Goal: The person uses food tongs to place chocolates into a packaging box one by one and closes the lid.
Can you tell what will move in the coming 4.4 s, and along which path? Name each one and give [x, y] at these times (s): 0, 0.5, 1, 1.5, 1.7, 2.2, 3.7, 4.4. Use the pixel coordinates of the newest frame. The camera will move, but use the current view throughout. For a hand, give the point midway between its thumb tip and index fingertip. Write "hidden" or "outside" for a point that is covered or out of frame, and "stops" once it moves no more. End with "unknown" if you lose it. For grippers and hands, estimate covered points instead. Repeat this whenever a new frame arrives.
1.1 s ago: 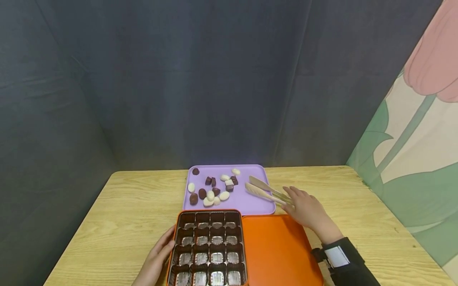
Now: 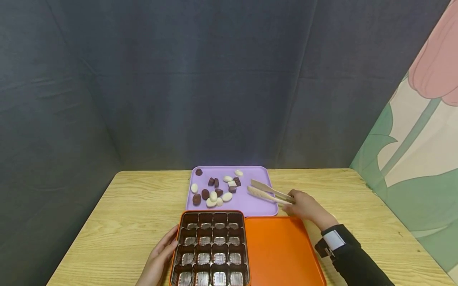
cream food tongs: [288, 202] [288, 200] [289, 196] [278, 192] [275, 191] [274, 190] [268, 192] [245, 205]
square dark chocolate: [233, 189] [233, 189] [233, 189] [233, 189] [233, 189] [232, 190] [222, 191] [196, 209]
right hand: [290, 204] [287, 201] [285, 197] [275, 194] [273, 193] [271, 192] [264, 195] [243, 209]

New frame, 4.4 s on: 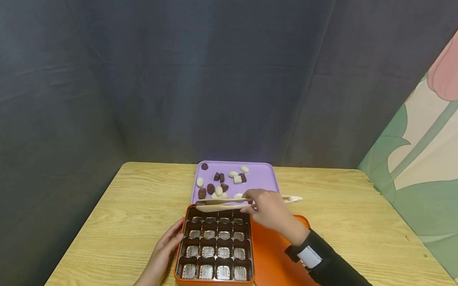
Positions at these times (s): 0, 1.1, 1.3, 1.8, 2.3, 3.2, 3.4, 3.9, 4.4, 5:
cream food tongs: [249, 202] [242, 207] [243, 206] [255, 196] [269, 195] [280, 198] stops
square dark chocolate: [201, 203] hidden hidden [196, 218] stops
right hand: [247, 205] [240, 210] [241, 207] [253, 198] [265, 196] [276, 198] stops

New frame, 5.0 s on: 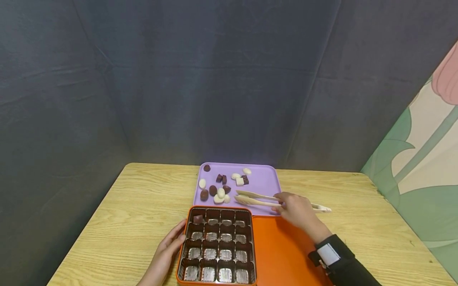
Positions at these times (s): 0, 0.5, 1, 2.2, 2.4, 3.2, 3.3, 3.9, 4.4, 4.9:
cream food tongs: [282, 203] [283, 201] [279, 199] [258, 212] [258, 214] [258, 214] [258, 214] [261, 205] [261, 197] [260, 196]
oval white chocolate: [243, 199] [244, 196] [238, 194] [214, 213] [214, 215] [214, 221] stops
right hand: [278, 203] [279, 200] [274, 199] [255, 213] [254, 215] [255, 216] [255, 215] [257, 206] [257, 197] [256, 197]

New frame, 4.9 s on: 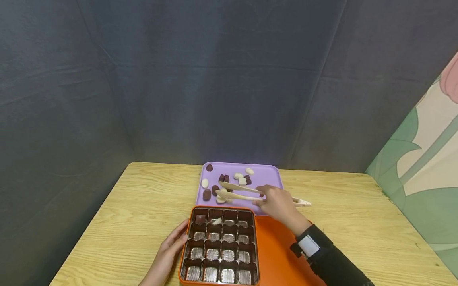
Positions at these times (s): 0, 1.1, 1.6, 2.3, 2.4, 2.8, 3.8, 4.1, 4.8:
cream food tongs: [263, 196] [263, 197] [264, 199] [264, 199] [264, 199] [262, 199] [263, 198] [266, 198] [277, 203]
right hand: [259, 197] [258, 198] [260, 199] [259, 200] [259, 200] [257, 202] [259, 197] [261, 197] [271, 202]

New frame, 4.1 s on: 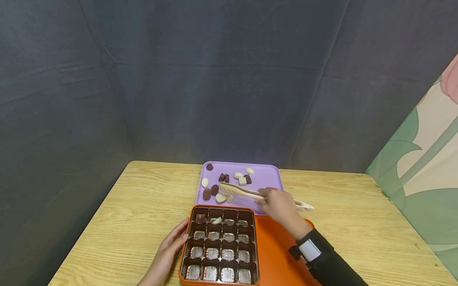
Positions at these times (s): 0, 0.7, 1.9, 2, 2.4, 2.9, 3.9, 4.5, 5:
cream food tongs: [266, 198] [277, 203] [279, 221] [279, 221] [277, 219] [275, 210] [263, 201] [259, 201] [260, 201]
oval white chocolate: [226, 191] [231, 195] [230, 220] stops
right hand: [261, 197] [271, 202] [274, 220] [274, 220] [271, 219] [269, 211] [259, 200] stops

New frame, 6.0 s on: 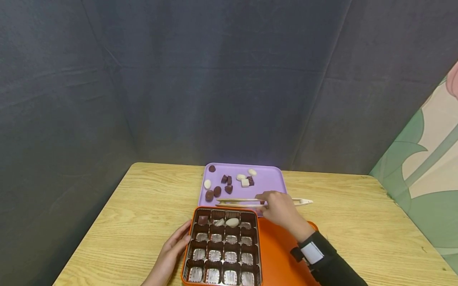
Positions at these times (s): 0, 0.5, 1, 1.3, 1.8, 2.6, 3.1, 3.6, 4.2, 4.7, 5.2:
cream food tongs: [265, 203] [268, 200] [278, 201] [287, 205] [296, 219] [295, 218] [287, 208] [279, 204] stops
heart-shaped white chocolate: [225, 203] [227, 199] [234, 198] [241, 201] [246, 213] [248, 224] stops
right hand: [262, 203] [265, 201] [274, 201] [283, 205] [291, 219] [289, 218] [283, 207] [274, 204] stops

